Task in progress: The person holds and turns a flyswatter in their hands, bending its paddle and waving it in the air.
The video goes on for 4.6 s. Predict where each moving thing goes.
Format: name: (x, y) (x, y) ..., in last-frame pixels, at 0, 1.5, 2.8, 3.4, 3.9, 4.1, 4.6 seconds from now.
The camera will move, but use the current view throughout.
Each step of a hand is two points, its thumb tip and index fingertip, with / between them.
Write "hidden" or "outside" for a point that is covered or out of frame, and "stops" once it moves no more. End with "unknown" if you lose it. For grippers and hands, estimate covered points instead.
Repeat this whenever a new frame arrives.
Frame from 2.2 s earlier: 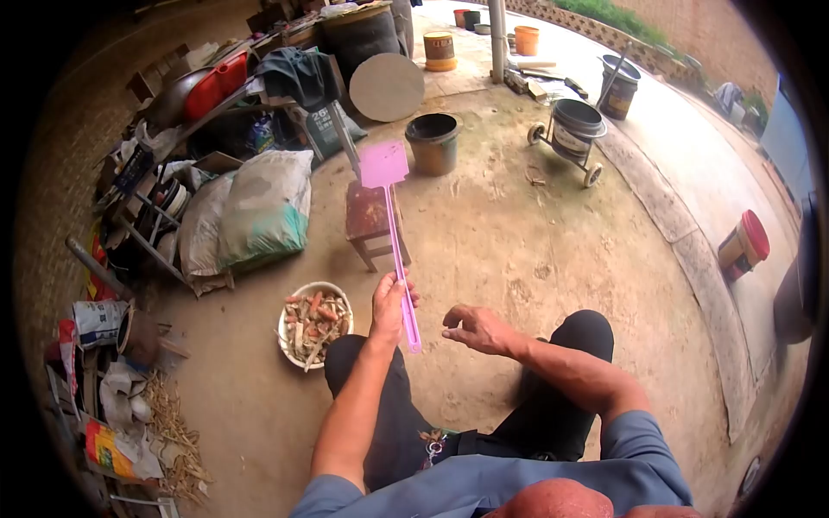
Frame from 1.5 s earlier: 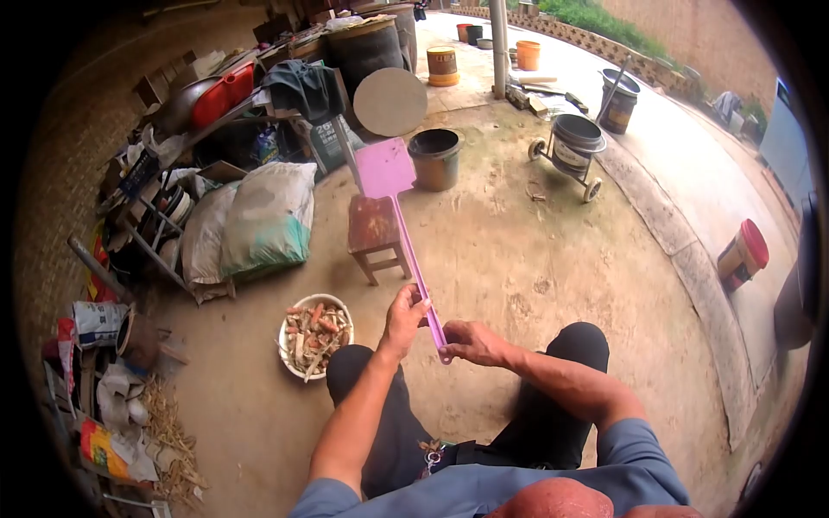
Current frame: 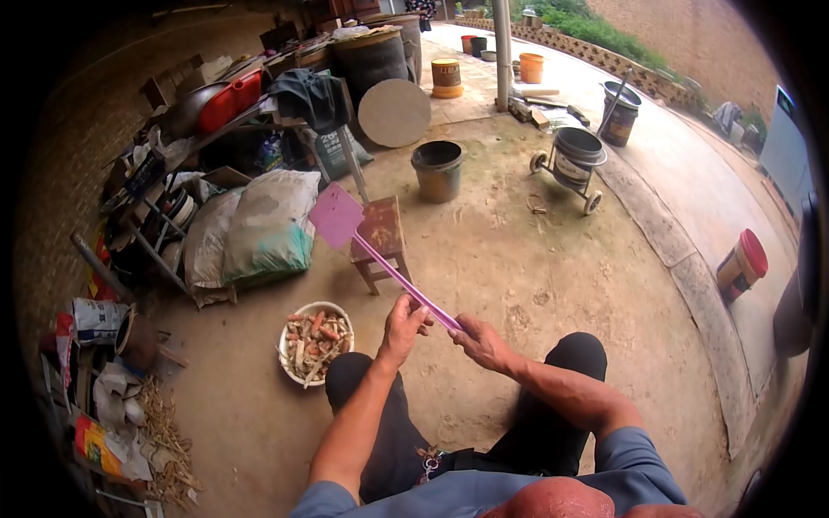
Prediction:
pink plastic flyswatter: (376, 256) (431, 228) (452, 227) stops
right hand: (453, 334)/(457, 333) (468, 304)/(466, 309) (476, 299)/(473, 304) stops

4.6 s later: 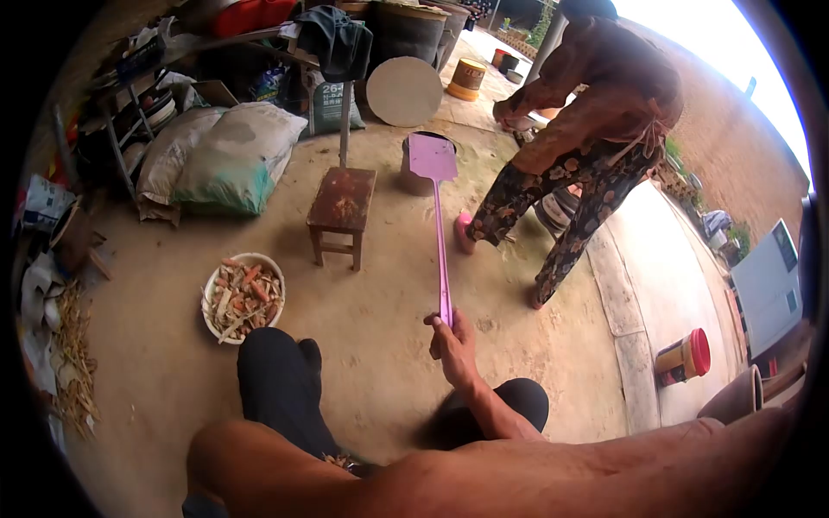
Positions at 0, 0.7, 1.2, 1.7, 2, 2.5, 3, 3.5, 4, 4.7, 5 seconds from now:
pink plastic flyswatter: (439, 225) (452, 242) (530, 232) (547, 233) (552, 230) (582, 235) (527, 284) (487, 270) (476, 273) (473, 245) (489, 243)
left hand: outside/(659, 501) outside/(664, 492) (480, 330)/(505, 309) (323, 299)/(325, 295) (322, 296)/(325, 293) (317, 292)/(320, 291) (315, 303)/(316, 300) stops
right hand: (438, 317)/(433, 319) (447, 312)/(440, 315) (510, 292)/(505, 297) (541, 275)/(535, 276) (543, 276)/(537, 277) (558, 285)/(551, 284) (510, 297)/(503, 304) (482, 304)/(476, 312) (472, 306)/(467, 310) (477, 302)/(473, 306) (485, 300)/(480, 304)

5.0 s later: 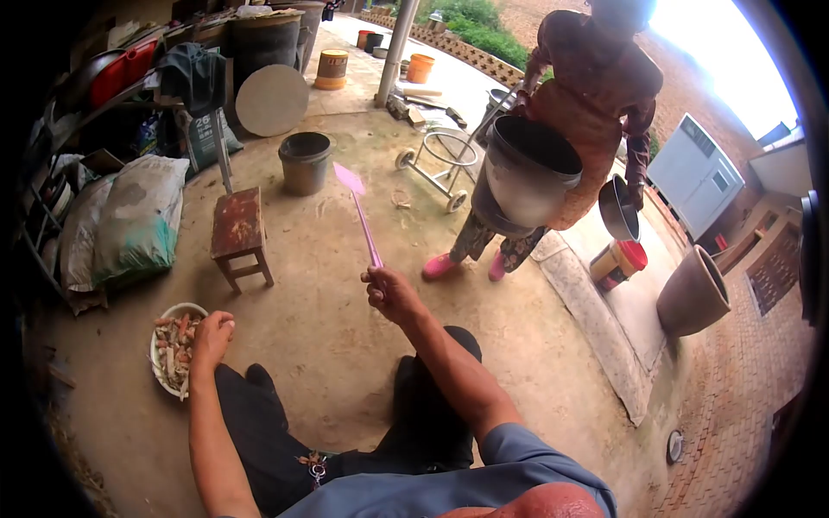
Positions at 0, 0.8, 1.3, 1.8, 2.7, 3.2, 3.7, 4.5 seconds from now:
pink plastic flyswatter: (360, 216) (383, 203) (405, 189) (415, 170) (423, 178) (462, 231) (363, 212) (225, 216)
left hand: (231, 324)/(230, 321) (230, 324)/(230, 320) (230, 324)/(230, 319) (231, 322)/(230, 318) (233, 326)/(230, 323) (233, 325)/(229, 320) (256, 316)/(252, 311) (251, 281)/(257, 282)
right hand: (374, 267)/(371, 273) (379, 260)/(380, 262) (390, 255)/(391, 258) (389, 253)/(390, 258) (416, 242)/(413, 252) (449, 248)/(439, 256) (368, 264)/(367, 278) (292, 329)/(294, 326)

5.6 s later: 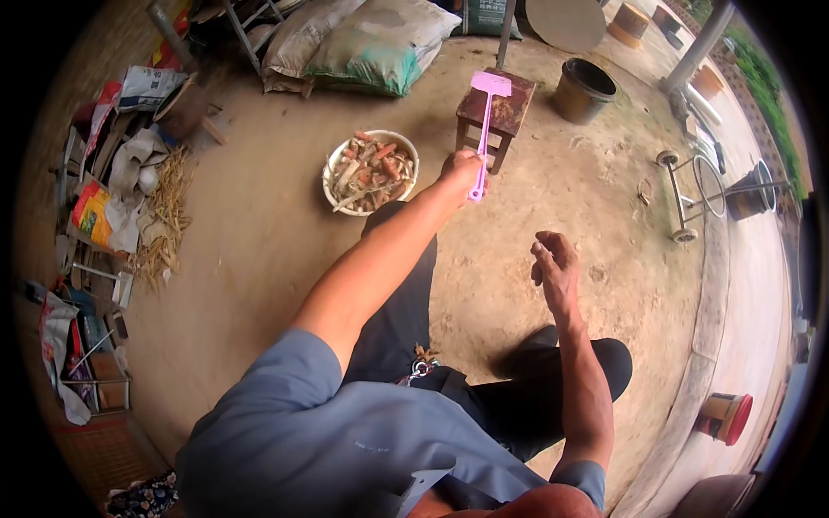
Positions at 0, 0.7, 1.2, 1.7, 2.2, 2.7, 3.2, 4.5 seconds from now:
pink plastic flyswatter: (486, 129) (492, 131) (500, 126) (507, 127) (498, 142) (511, 138) (506, 138) (550, 132)
left hand: (483, 153)/(487, 162) (485, 158)/(489, 167) (490, 155)/(493, 163) (496, 159)/(499, 163) (491, 161)/(494, 169) (498, 163)/(501, 170) (499, 161)/(501, 169) (526, 195)/(525, 197)
right hand: (539, 247)/(539, 239) (545, 247)/(545, 241) (547, 247)/(546, 243) (546, 247)/(545, 243) (549, 245)/(549, 242) (549, 247)/(549, 242) (551, 246)/(550, 243) (515, 227)/(517, 215)

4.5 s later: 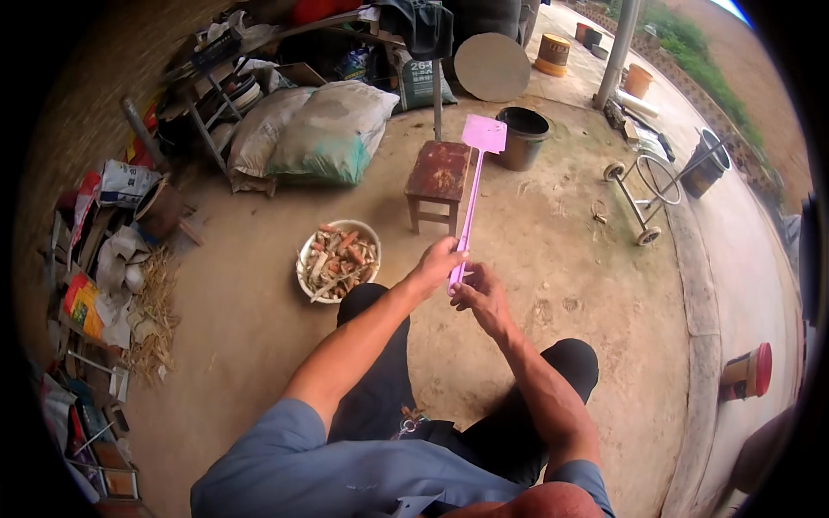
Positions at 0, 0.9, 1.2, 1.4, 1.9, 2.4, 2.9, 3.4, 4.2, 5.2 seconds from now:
pink plastic flyswatter: (474, 192) (472, 193) (522, 191) (604, 181) (665, 261) (663, 296) (674, 279) (669, 272) (664, 243) (649, 248)
left hand: (467, 252)/(468, 254) (480, 273)/(484, 261) (453, 251)/(455, 231) (426, 237)/(426, 220) (402, 288)/(408, 262) (399, 284)/(403, 260) stops
right hand: (459, 282)/(461, 272) (490, 282)/(484, 276) (536, 271)/(531, 269) (598, 249)/(594, 252) (647, 293)/(647, 299) (650, 311)/(650, 316) (652, 305)/(649, 312) (651, 298)/(646, 305) (637, 282)/(636, 290) (631, 281)/(631, 290)

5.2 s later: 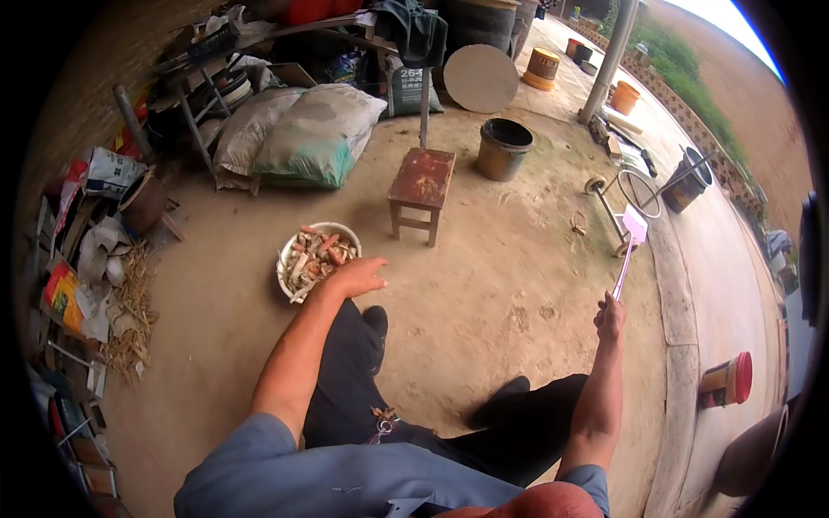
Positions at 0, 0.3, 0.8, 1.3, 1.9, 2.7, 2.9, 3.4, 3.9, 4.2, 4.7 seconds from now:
pink plastic flyswatter: (627, 259) (630, 250) (626, 263) (630, 268) (645, 256) (598, 255) (608, 251) (569, 257) (532, 260) (591, 227) (611, 259)
right hand: (608, 290)/(608, 299) (610, 288)/(609, 297) (605, 290)/(605, 298) (608, 291)/(606, 299) (615, 288)/(614, 294) (591, 295)/(591, 303) (595, 292)/(594, 300) (579, 298)/(579, 306) (559, 300)/(560, 302) (586, 279)/(587, 272) (601, 290)/(600, 294)

